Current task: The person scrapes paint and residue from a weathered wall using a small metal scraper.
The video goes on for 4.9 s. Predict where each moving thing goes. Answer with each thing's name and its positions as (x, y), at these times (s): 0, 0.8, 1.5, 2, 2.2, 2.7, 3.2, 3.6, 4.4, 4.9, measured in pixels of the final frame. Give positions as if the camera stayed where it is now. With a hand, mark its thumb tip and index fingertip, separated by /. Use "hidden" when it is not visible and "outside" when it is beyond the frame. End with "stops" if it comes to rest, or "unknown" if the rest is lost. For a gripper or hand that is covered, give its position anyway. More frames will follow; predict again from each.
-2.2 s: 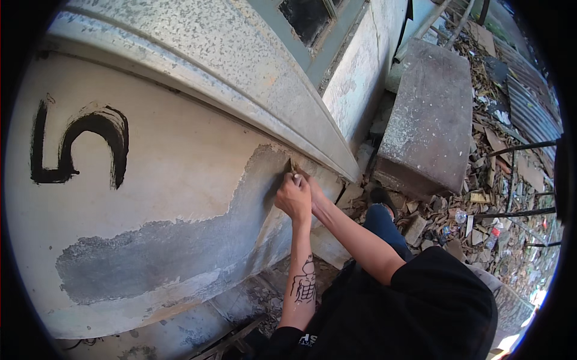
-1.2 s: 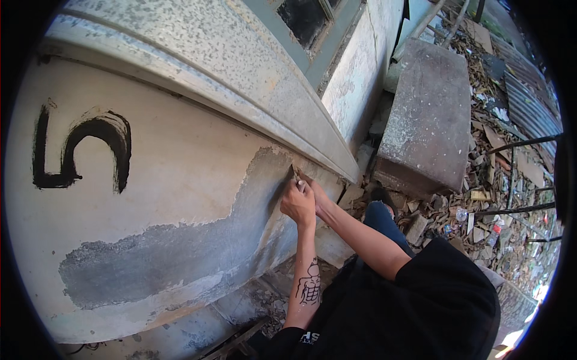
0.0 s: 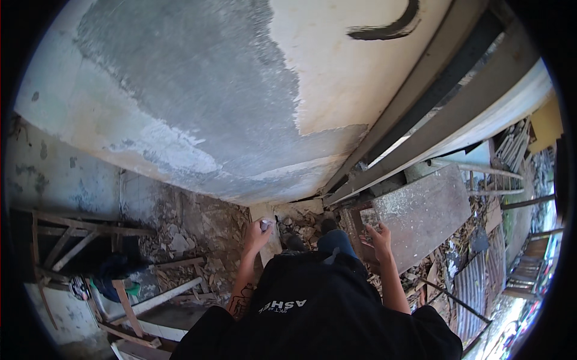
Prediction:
small metal scraper: (370, 221) (349, 220) (414, 225) (445, 238) (430, 224) (342, 162) (346, 142) (335, 143) (344, 143) (344, 144)
small white-grey cylindrical object: (264, 225) (266, 226) (344, 257) (347, 264) (351, 261) (302, 272) (289, 264) (288, 257) (183, 216) (159, 187)
left hand: (272, 225)/(271, 224) (276, 221)/(279, 217) (357, 253)/(368, 241) (348, 267)/(364, 250) (354, 265)/(364, 245) (308, 276)/(309, 255) (297, 266)/(296, 248) (295, 262)/(297, 243) (190, 204)/(175, 195) (174, 169)/(150, 169)
right hand: (368, 227)/(370, 224) (345, 236)/(339, 233) (413, 237)/(410, 238) (437, 242)/(431, 242) (425, 236)/(422, 243) (353, 169)/(353, 171) (353, 143)/(357, 142) (343, 145)/(347, 144) (352, 145)/(356, 147) (354, 144)/(357, 146)

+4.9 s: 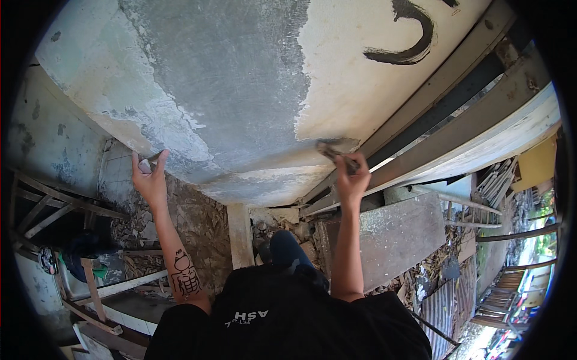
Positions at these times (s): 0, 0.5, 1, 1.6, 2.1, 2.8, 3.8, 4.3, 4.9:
small metal scraper: (334, 155) (328, 156) (321, 162) (311, 176) (314, 153) (319, 145) (324, 142) (326, 143) (307, 143)
right hand: (343, 156)/(346, 159) (324, 166)/(331, 163) (319, 166)/(333, 152) (321, 179)/(316, 170) (312, 158)/(324, 142) (307, 164)/(326, 142) (311, 164)/(330, 141) (314, 163)/(331, 140) (296, 169)/(319, 144)

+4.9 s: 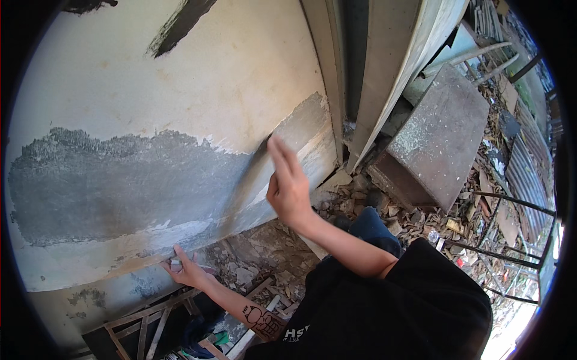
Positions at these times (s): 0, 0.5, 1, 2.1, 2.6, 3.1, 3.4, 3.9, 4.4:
small metal scraper: (270, 142) (265, 146) (287, 126) (270, 138) (288, 121) (284, 125) (269, 139) (269, 148) (297, 133)
right hand: (283, 171)/(279, 135) (278, 177)/(272, 143) (295, 158)/(292, 121) (281, 169)/(275, 137) (297, 152)/(294, 118) (293, 157)/(290, 123) (279, 169)/(276, 134) (282, 163)/(273, 144) (303, 132)/(291, 125)

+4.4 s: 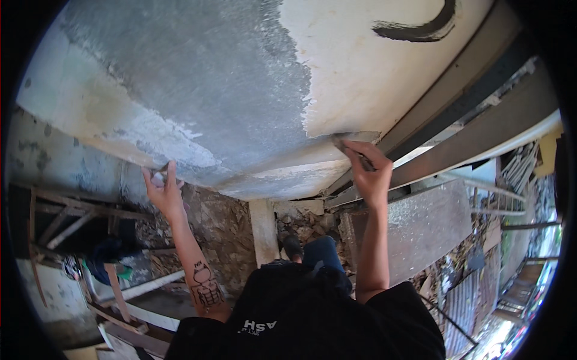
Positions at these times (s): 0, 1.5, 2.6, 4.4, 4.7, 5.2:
small metal scraper: (348, 148) (337, 145) (338, 137) (325, 137) (315, 137) (328, 137)
small white-grey cylindrical object: (159, 179) (327, 162) (343, 160) (333, 166) (324, 169) (336, 165)
left hand: (171, 162)/(143, 166) (342, 148)/(318, 139) (356, 148)/(330, 136) (346, 150)/(323, 140) (330, 149)/(307, 138) (344, 150)/(323, 139)
right hand: (351, 151)/(348, 140) (341, 153)/(335, 137) (342, 147)/(335, 132) (333, 147)/(326, 133) (322, 149)/(315, 135) (331, 151)/(326, 135)

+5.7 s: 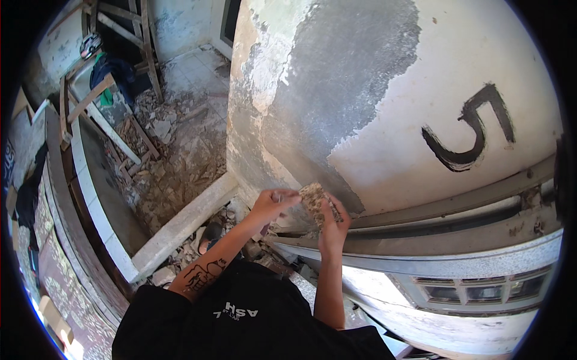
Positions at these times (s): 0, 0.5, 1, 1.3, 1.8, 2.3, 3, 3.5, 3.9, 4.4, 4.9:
small metal scraper: (316, 202) (305, 164) (308, 163) (310, 161) (310, 160) (315, 157) (312, 157) (309, 159) (317, 154) stops
small white-grey cylindrical object: (277, 197) (285, 161) (287, 163) (288, 160) (290, 161) (294, 158) (291, 159) (289, 161) (295, 155) stops
left hand: (296, 198)/(296, 194) (301, 160)/(297, 158) (301, 160)/(296, 160) (304, 158)/(298, 158) (306, 158)/(298, 161) (313, 151)/(304, 157) (310, 153)/(302, 159) (307, 154)/(300, 161) (314, 148)/(307, 156) stops
right hand: (324, 201)/(324, 195) (306, 170)/(303, 171) (310, 171)/(308, 172) (312, 168)/(308, 169) (315, 163)/(305, 170) (321, 160)/(310, 169) (319, 161)/(306, 172) (316, 163)/(304, 171) (323, 158)/(311, 168) (323, 156)/(306, 162) (325, 154)/(311, 161)

